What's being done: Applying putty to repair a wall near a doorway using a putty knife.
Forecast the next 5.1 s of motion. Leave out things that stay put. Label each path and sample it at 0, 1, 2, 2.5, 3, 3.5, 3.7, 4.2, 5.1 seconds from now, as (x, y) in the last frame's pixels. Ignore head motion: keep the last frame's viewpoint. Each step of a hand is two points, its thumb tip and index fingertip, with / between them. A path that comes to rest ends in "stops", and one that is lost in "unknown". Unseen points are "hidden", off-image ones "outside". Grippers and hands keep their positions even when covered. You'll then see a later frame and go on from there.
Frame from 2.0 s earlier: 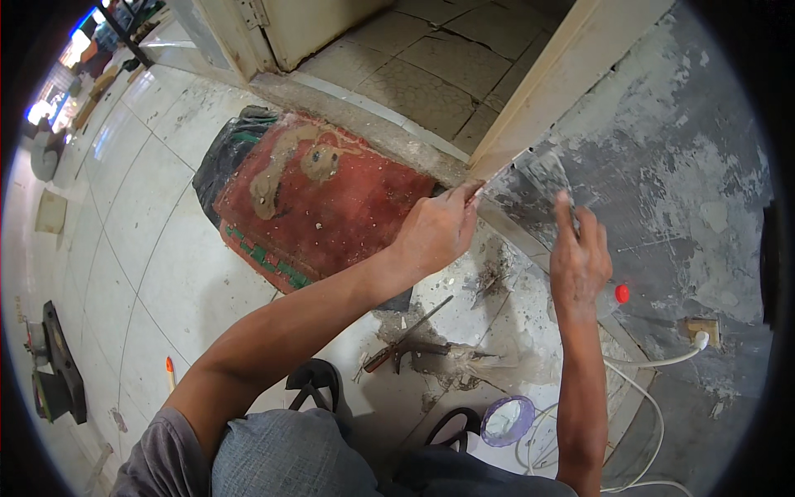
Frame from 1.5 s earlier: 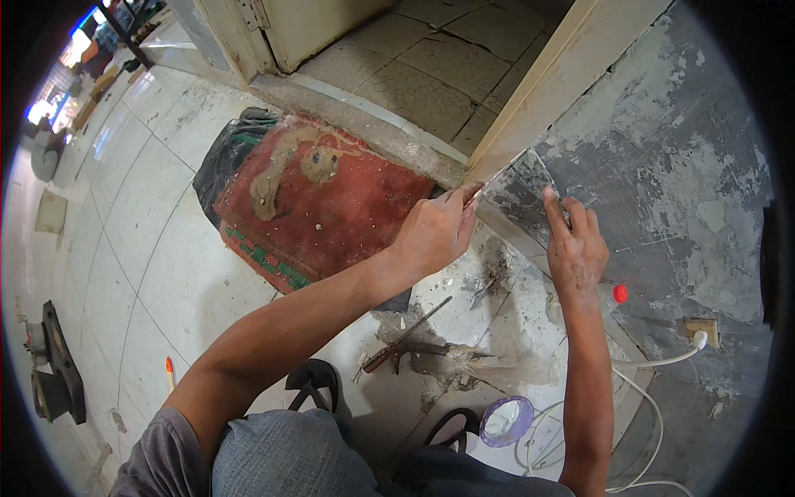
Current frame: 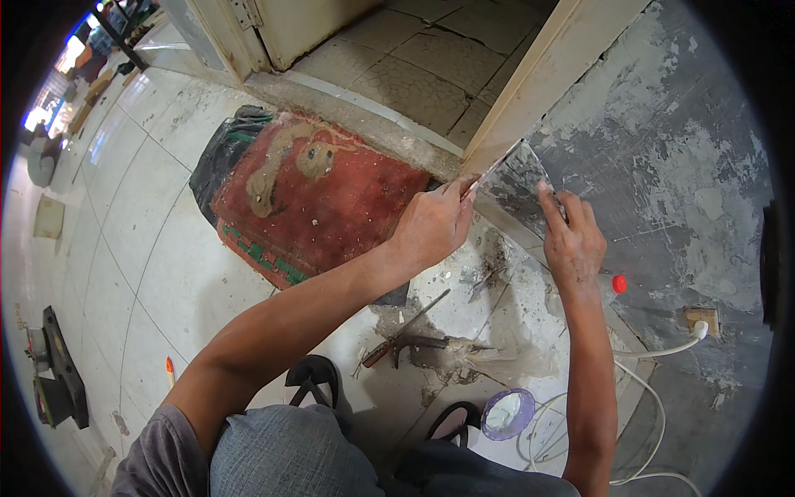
red plastic scraper: (484, 175) (478, 181) (467, 187) (471, 262) (471, 257) (480, 292) (475, 300) (482, 246) (489, 311)
metal putty knife with wooden handle: (539, 184) (559, 213) (530, 225) (515, 276) (532, 306) (525, 337) (516, 338) (518, 358) (521, 328)
left hand: (469, 203)/(469, 180) (462, 206)/(462, 188) (447, 209)/(448, 194) (464, 236)/(470, 230) (459, 230)/(464, 224) (474, 262)/(478, 257) (476, 272)/(482, 267) (467, 237)/(471, 238) (484, 310)/(477, 310)
right hand: (561, 217)/(543, 184) (569, 238)/(561, 210) (538, 247)/(537, 222) (530, 303)/(517, 274) (549, 332)/(533, 306) (535, 333)/(529, 353) (523, 334)/(521, 345) (526, 363)/(519, 350) (520, 347)/(536, 318)

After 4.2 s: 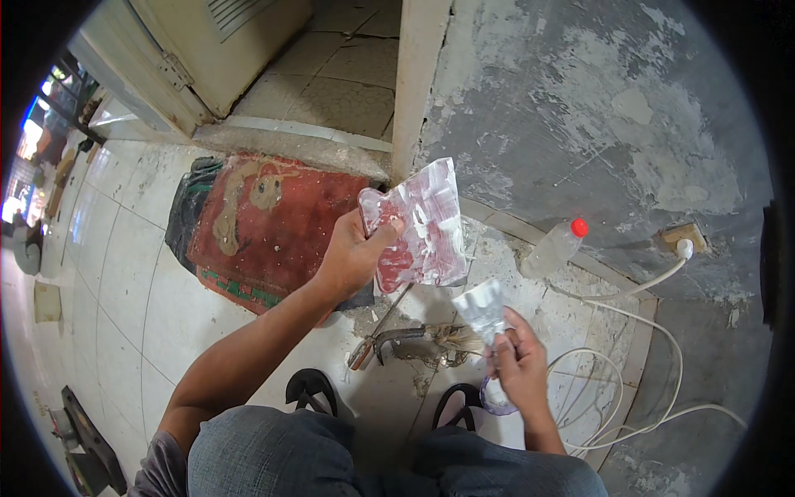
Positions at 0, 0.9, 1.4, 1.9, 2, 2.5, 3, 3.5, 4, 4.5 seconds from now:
red plastic scraper: (419, 230) (445, 289) (404, 212) (402, 170) (404, 170) (406, 166) (409, 165) stops
metal putty knife with wooden handle: (492, 328) (487, 298) (523, 273) (508, 281) (507, 281) (503, 281) (505, 220) (464, 141) (473, 128) (465, 149)
left hand: (402, 225)/(408, 225) (438, 289)/(434, 291) (391, 225)/(390, 222) (390, 194)/(385, 182) (390, 193)/(386, 178) (394, 195)/(389, 177) (398, 195)/(394, 174) stops
right hand: (500, 332)/(491, 321) (490, 318)/(500, 285) (525, 288)/(528, 260) (511, 294)/(514, 267) (510, 294)/(514, 266) (513, 293)/(513, 263) (510, 240)/(502, 217) (499, 175)/(468, 141) (503, 165)/(476, 132) (498, 180)/(471, 149)

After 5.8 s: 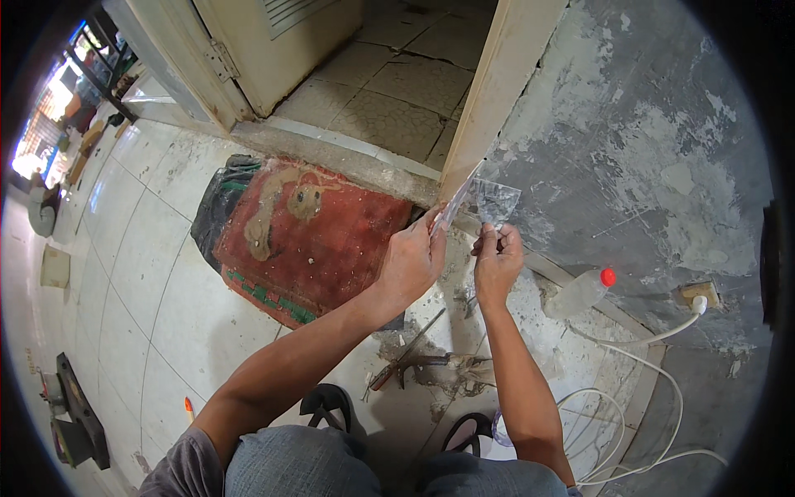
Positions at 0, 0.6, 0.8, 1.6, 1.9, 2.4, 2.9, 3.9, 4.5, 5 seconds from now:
red plastic scraper: (456, 200) (456, 200) (456, 199) (448, 271) (441, 292) (441, 319) (415, 260) (383, 242) (416, 235) (443, 265)
metal putty knife with wooden handle: (493, 219) (503, 206) (510, 200) (557, 413) (552, 427) (535, 436) (543, 368) (478, 224) (504, 283) (559, 417)
left hand: (443, 228)/(440, 208) (443, 229)/(439, 208) (444, 227)/(441, 206) (435, 278)/(433, 274) (435, 284)/(428, 288) (434, 305)/(428, 307) (404, 249)/(397, 256) (370, 230)/(370, 237) (409, 234)/(406, 232) (427, 265)/(420, 265)
right hand: (488, 224)/(486, 231) (501, 210)/(500, 214) (506, 205)/(507, 208) (548, 430)/(555, 416) (545, 440)/(551, 431) (535, 453)/(547, 429) (550, 377)/(542, 371) (487, 224)/(485, 220) (515, 298)/(511, 287) (563, 423)/(551, 418)

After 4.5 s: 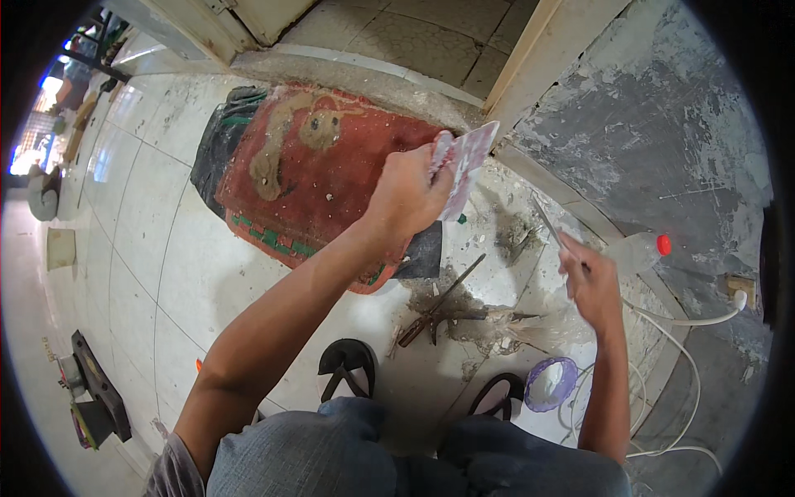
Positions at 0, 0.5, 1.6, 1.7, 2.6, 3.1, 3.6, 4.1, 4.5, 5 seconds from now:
red plastic scraper: (460, 168) (489, 206) (504, 281) (502, 281) (521, 293) (525, 269) (533, 228) (538, 281) (518, 216) (509, 131)
metal putty knife with wooden handle: (555, 234) (591, 388) (534, 398) (534, 397) (577, 373) (564, 339) (557, 342) (568, 314) (608, 281) (614, 239)
left hand: (452, 167)/(447, 165) (472, 205)/(462, 205) (500, 270)/(486, 260) (498, 270)/(484, 261) (518, 263)/(520, 261) (520, 230)/(526, 227) (519, 210)/(524, 204) (540, 277)/(537, 273) (501, 225)/(499, 215) (493, 156)/(486, 147)
right hand: (567, 253)/(561, 238) (596, 395)/(583, 387) (535, 412)/(534, 404) (538, 412)/(531, 410) (576, 387)/(567, 380) (570, 354)/(574, 336) (571, 352)/(550, 346) (583, 323)/(562, 310) (623, 289)/(601, 288) (628, 251)/(608, 243)

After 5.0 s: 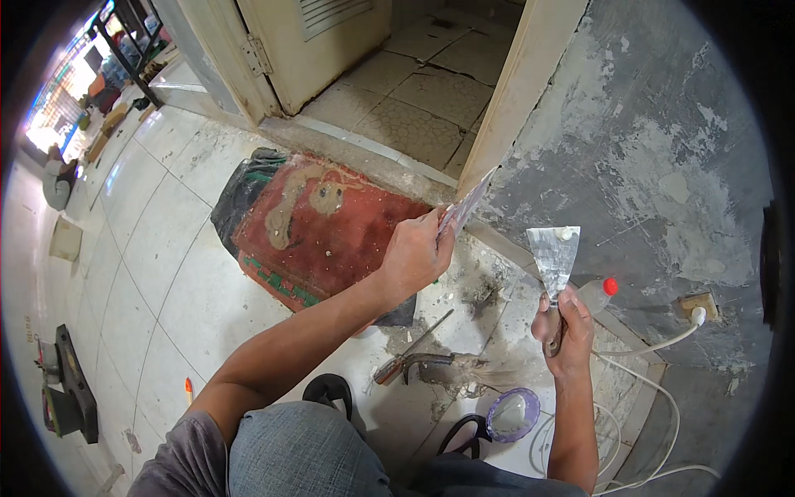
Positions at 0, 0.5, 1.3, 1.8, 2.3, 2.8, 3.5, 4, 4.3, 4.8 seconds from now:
red plastic scraper: (466, 205) (469, 201) (473, 201) (473, 198) (474, 197) (474, 195) (471, 198) (450, 201) (445, 205) (465, 198)
metal putty knife with wooden handle: (554, 285) (547, 264) (545, 240) (532, 192) (538, 184) (550, 200) (554, 199) (507, 232) (524, 226) (524, 242)
left hand: (452, 225)/(448, 218) (456, 224)/(453, 211) (462, 229)/(460, 207) (459, 227)/(458, 208) (458, 227)/(457, 208) (458, 227)/(457, 207) (458, 224)/(458, 207) (439, 223)/(438, 210) (433, 228)/(433, 212) (448, 227)/(447, 209)
right hand: (567, 293)/(549, 289) (559, 273)/(541, 270) (547, 257)/(544, 236) (553, 224)/(536, 193) (564, 218)/(541, 183) (570, 231)/(551, 200) (567, 236)/(554, 200) (496, 256)/(507, 220) (511, 252)/(531, 215) (518, 266)/(534, 231)

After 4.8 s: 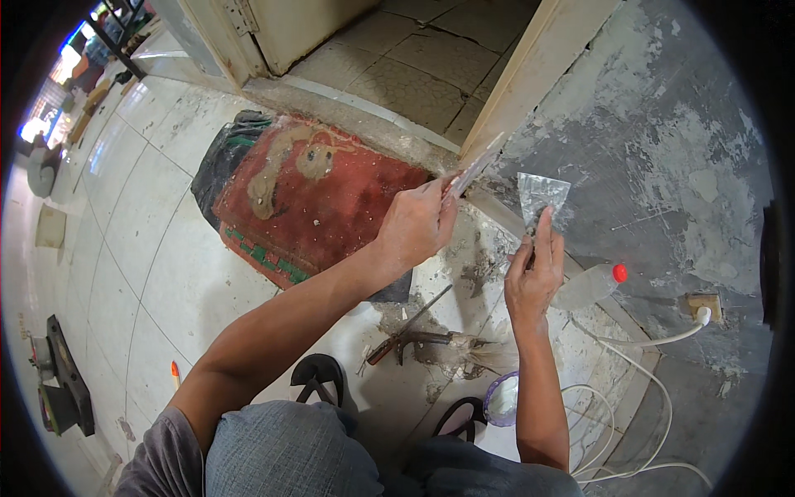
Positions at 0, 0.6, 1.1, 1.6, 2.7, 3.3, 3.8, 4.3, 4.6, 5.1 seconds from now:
red plastic scraper: (475, 166) (431, 158) (411, 157) (420, 167) (429, 164) (431, 166) (424, 169) (434, 216) (443, 242) (449, 240)
metal putty knife with wooden handle: (535, 219) (519, 184) (488, 204) (492, 217) (536, 194) (517, 222) (512, 198) (504, 220) (506, 253) (546, 293)
left hand: (454, 198)/(453, 178) (417, 182)/(415, 171) (401, 176)/(399, 170) (409, 188)/(409, 175) (414, 186)/(413, 178) (416, 186)/(414, 175) (412, 187)/(410, 181) (420, 201)/(425, 200) (436, 212)/(444, 207) (438, 213)/(442, 210)
right hand: (527, 245)/(548, 208) (500, 201)/(532, 171) (477, 218)/(503, 188) (490, 235)/(509, 201) (544, 211)/(540, 178) (516, 235)/(533, 216) (509, 209)/(522, 201) (514, 239)/(516, 216) (527, 271)/(501, 246) (554, 314)/(545, 291)

